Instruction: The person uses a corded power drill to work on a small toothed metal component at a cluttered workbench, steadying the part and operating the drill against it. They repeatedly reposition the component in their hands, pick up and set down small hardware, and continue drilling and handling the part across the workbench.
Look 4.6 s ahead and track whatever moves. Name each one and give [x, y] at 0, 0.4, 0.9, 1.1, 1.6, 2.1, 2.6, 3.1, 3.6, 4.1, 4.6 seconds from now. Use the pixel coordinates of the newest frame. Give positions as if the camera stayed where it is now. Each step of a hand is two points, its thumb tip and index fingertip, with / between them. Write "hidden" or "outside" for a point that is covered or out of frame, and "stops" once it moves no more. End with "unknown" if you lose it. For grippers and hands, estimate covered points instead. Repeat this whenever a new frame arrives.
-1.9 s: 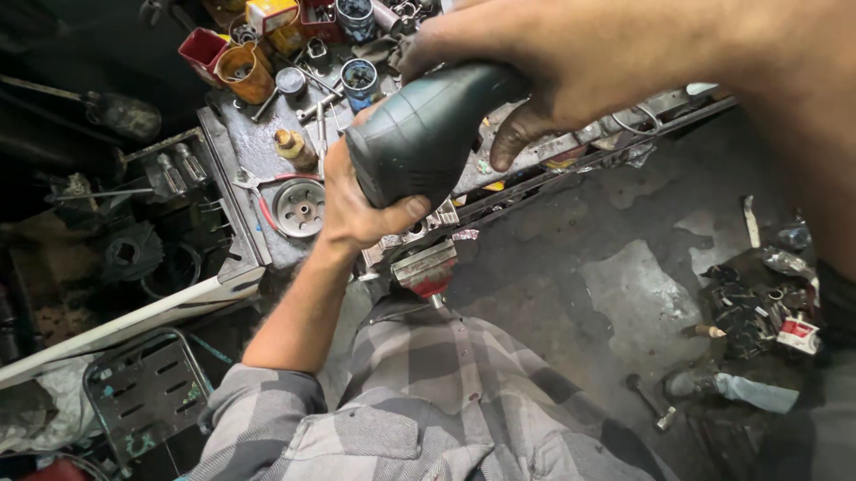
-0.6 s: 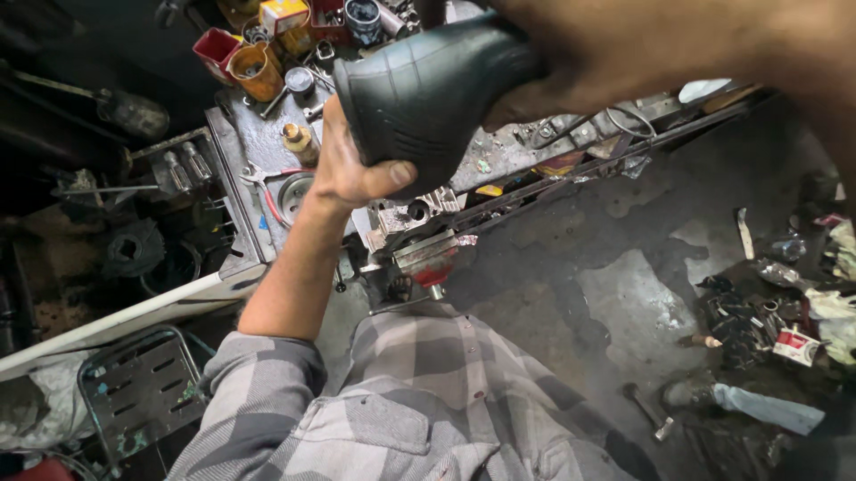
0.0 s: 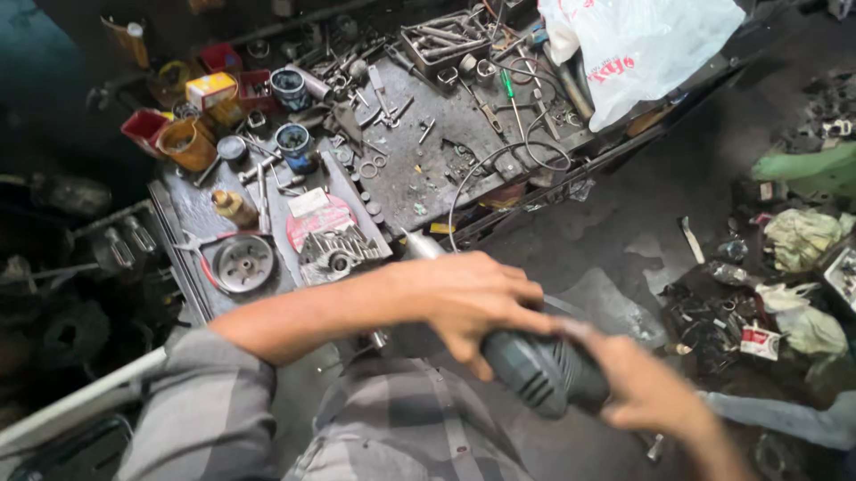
dark green corded power drill: [515, 350] [543, 399] [572, 280] [560, 232] [450, 203] [423, 153] [433, 147] [428, 146] [422, 136] [423, 144] [423, 147]
T-shaped metal chuck key: [427, 131] [427, 131] [427, 131] [427, 131] [427, 131] [427, 131] [427, 131] [437, 136] [425, 121] [418, 116] [411, 118]
left hand: [475, 377]/[555, 332] [530, 432]/[581, 408] [563, 285]/[563, 235] [506, 197]/[502, 184] [450, 172]/[437, 171] [419, 129]/[406, 128] [416, 141]/[390, 116] [420, 134]/[393, 117] [420, 141]/[401, 108] [420, 148]/[401, 122] [420, 145]/[401, 125]
right hand: [591, 405]/[556, 323] [558, 458]/[573, 387] [577, 348]/[589, 301] [583, 287]/[590, 234] [491, 237]/[479, 209] [442, 185]/[434, 173] [437, 131]/[423, 126] [444, 134]/[430, 129] [425, 115]/[420, 117] [421, 116]/[414, 116] [416, 116]/[403, 101]

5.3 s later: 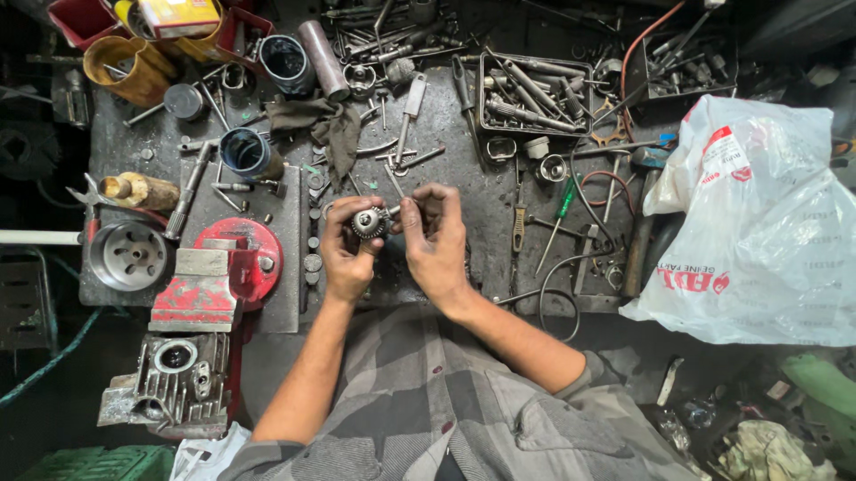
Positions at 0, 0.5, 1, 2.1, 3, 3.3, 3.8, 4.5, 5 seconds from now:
dark green corded power drill: [376, 238] [388, 239] [391, 239] [397, 231] [383, 247] [387, 242] [383, 244] [389, 232] [385, 223]
T-shaped metal chuck key: [396, 196] [391, 191] [394, 190] [383, 176] [428, 189] [424, 209] [407, 227] [413, 222] [398, 221]
left hand: [387, 236]/[368, 205] [386, 237]/[365, 202] [386, 235]/[373, 198] [403, 218]/[376, 184] [377, 241]/[359, 201] [377, 228]/[374, 186] [381, 231]/[375, 189] [392, 222]/[377, 182] [386, 221]/[377, 167]
right hand: [404, 205]/[416, 192] [397, 195]/[399, 158] [394, 181]/[392, 168] [343, 140]/[394, 177] [434, 188]/[435, 178] [425, 206]/[424, 197] [404, 226]/[413, 217] [404, 218]/[409, 207] [410, 226]/[410, 221]

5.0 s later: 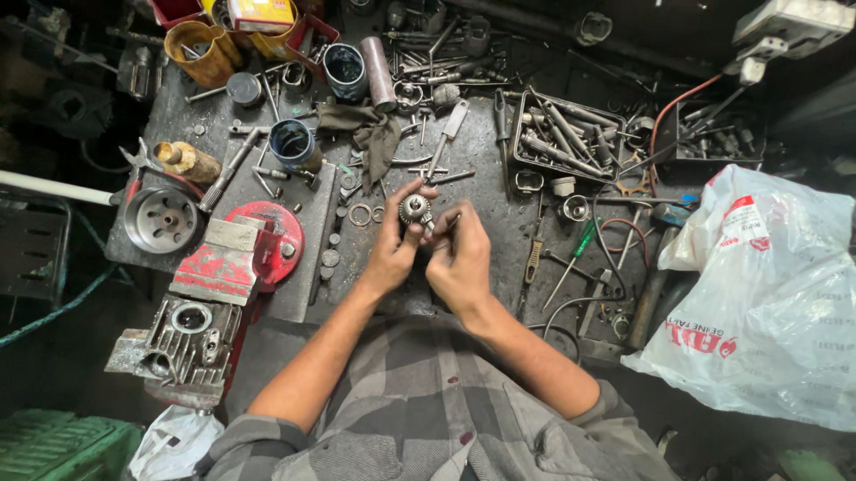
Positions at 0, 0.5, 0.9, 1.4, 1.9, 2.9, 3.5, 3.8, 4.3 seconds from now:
dark green corded power drill: [420, 227] [443, 243] [439, 252] [438, 255] [435, 255] [437, 256] [428, 261] [430, 261] [427, 267]
T-shaped metal chuck key: [432, 227] [474, 228] [493, 221] [486, 210] [481, 207] [476, 212] [481, 215] stops
left hand: [423, 224]/[421, 175] [445, 217]/[444, 175] [458, 240]/[432, 190] [454, 234]/[442, 199] [459, 236]/[443, 200] [439, 231]/[441, 205] [424, 231]/[438, 218] [435, 253]/[431, 221] [419, 262]/[423, 230]
right hand: [441, 236]/[442, 230] [467, 239]/[464, 235] [482, 222]/[474, 206] [456, 209]/[454, 205] [458, 209]/[456, 196] [451, 221]/[460, 189] [441, 231]/[450, 200] [438, 232]/[455, 198] [475, 217]/[474, 200]

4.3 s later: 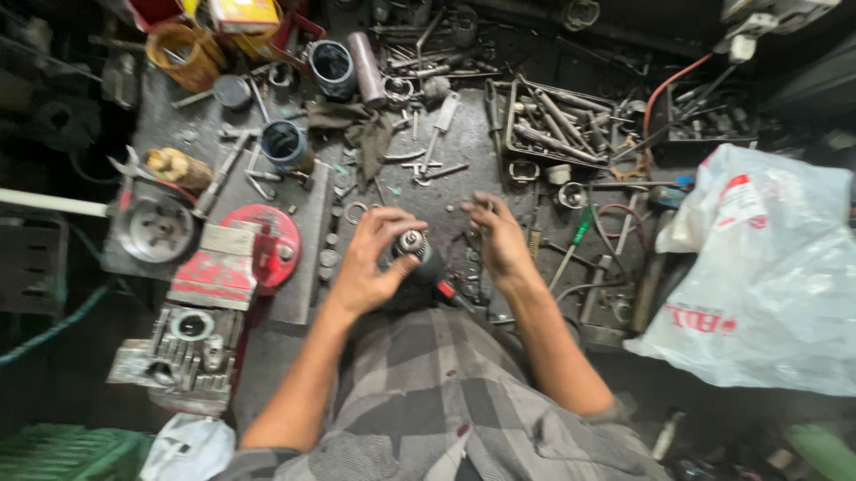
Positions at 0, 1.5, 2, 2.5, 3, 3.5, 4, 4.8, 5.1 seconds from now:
dark green corded power drill: [424, 263] [412, 268] [411, 272] [406, 269] [415, 261] [409, 264] [414, 271] [422, 274] [429, 267]
T-shaped metal chuck key: [481, 211] [421, 265] [406, 268] [404, 276] [407, 271] [390, 285] [400, 286] [408, 293] [423, 281]
flat steel bar: [593, 290] [593, 290] [593, 290] [593, 290] [593, 290] [593, 290] [593, 290] [593, 290] [607, 277]
left hand: [417, 258]/[419, 226] [433, 271]/[412, 226] [434, 262]/[385, 219] [413, 281]/[388, 209] [422, 267]/[398, 218] [397, 264]/[401, 237] [383, 268]/[384, 246] [397, 271]/[396, 251] [413, 257]/[413, 237]
right hand: [471, 210]/[469, 193] [419, 260]/[433, 223] [380, 191]/[387, 164] [406, 202]/[403, 193] [421, 242]/[422, 250] [410, 280]/[423, 257] [409, 438]/[392, 384] [595, 270]/[611, 270] [605, 254]/[619, 255]

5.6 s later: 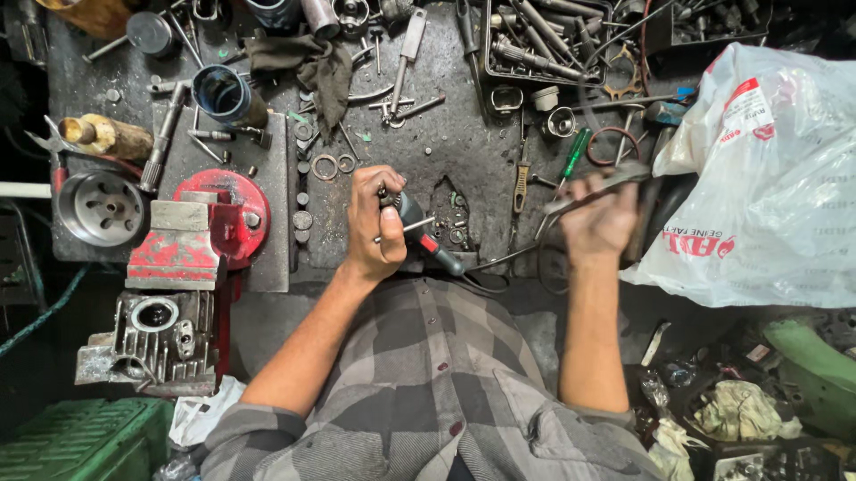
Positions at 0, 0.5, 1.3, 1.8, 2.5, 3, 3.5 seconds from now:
dark green corded power drill: [412, 222] [405, 223] [406, 223] [411, 223] [402, 206] [400, 206] [393, 205]
T-shaped metal chuck key: [408, 227] [404, 227] [384, 220] [382, 216] [386, 226] [400, 216] [394, 222]
flat steel bar: [598, 190] [689, 285] [566, 211] [456, 200] [430, 233] [437, 226] [429, 239]
left hand: [394, 207]/[393, 183] [389, 210]/[386, 186] [394, 203]/[390, 183] [394, 200]/[391, 180] [411, 235]/[390, 158] stops
right hand: [635, 172]/[605, 170] [649, 290]/[605, 249] [567, 198]/[537, 206] [433, 213]/[435, 208] [408, 227]/[406, 217] [437, 217]/[426, 208] [423, 226]/[422, 212]

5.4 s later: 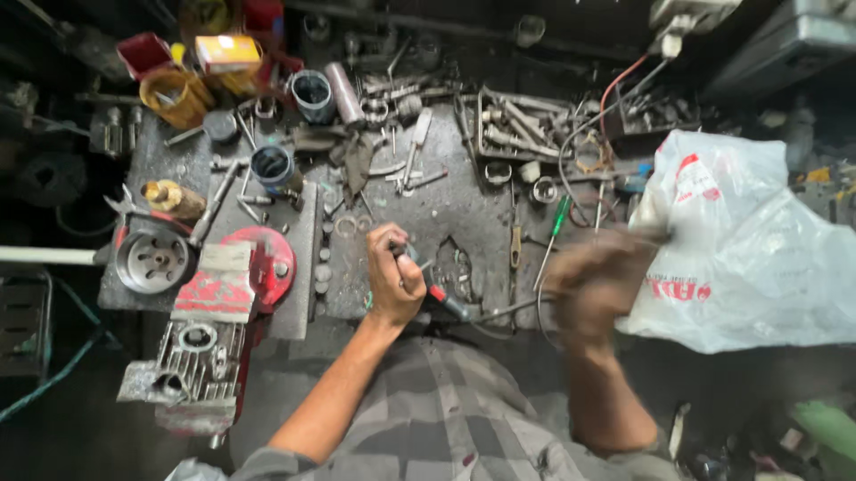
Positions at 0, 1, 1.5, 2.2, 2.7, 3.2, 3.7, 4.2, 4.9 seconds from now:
dark green corded power drill: [416, 271] [421, 271] [412, 254] [416, 262] [425, 273] [423, 276] [422, 276] [421, 275] [412, 268]
T-shaped metal chuck key: [415, 271] [401, 266] [412, 259] [414, 267] [427, 265] [410, 265] [406, 262] [406, 261] [473, 226]
flat steel bar: [622, 251] [483, 240] [453, 255] [464, 259] [729, 332] [727, 315] [672, 317] [465, 193] [451, 170]
left hand: [407, 253]/[400, 236] [411, 241]/[402, 226] [433, 251]/[409, 209] [420, 260]/[407, 226] [413, 253]/[409, 232] [415, 248]/[408, 229] [412, 247]/[404, 228] [417, 244]/[406, 228] [422, 242]/[407, 212]
right hand: [594, 265]/[578, 270] [465, 248]/[462, 247] [433, 254]/[433, 250] [440, 260]/[441, 257] [726, 334]/[714, 302] [642, 284]/[654, 273] [589, 312]/[555, 288] [454, 194]/[469, 160] [462, 231]/[455, 222]

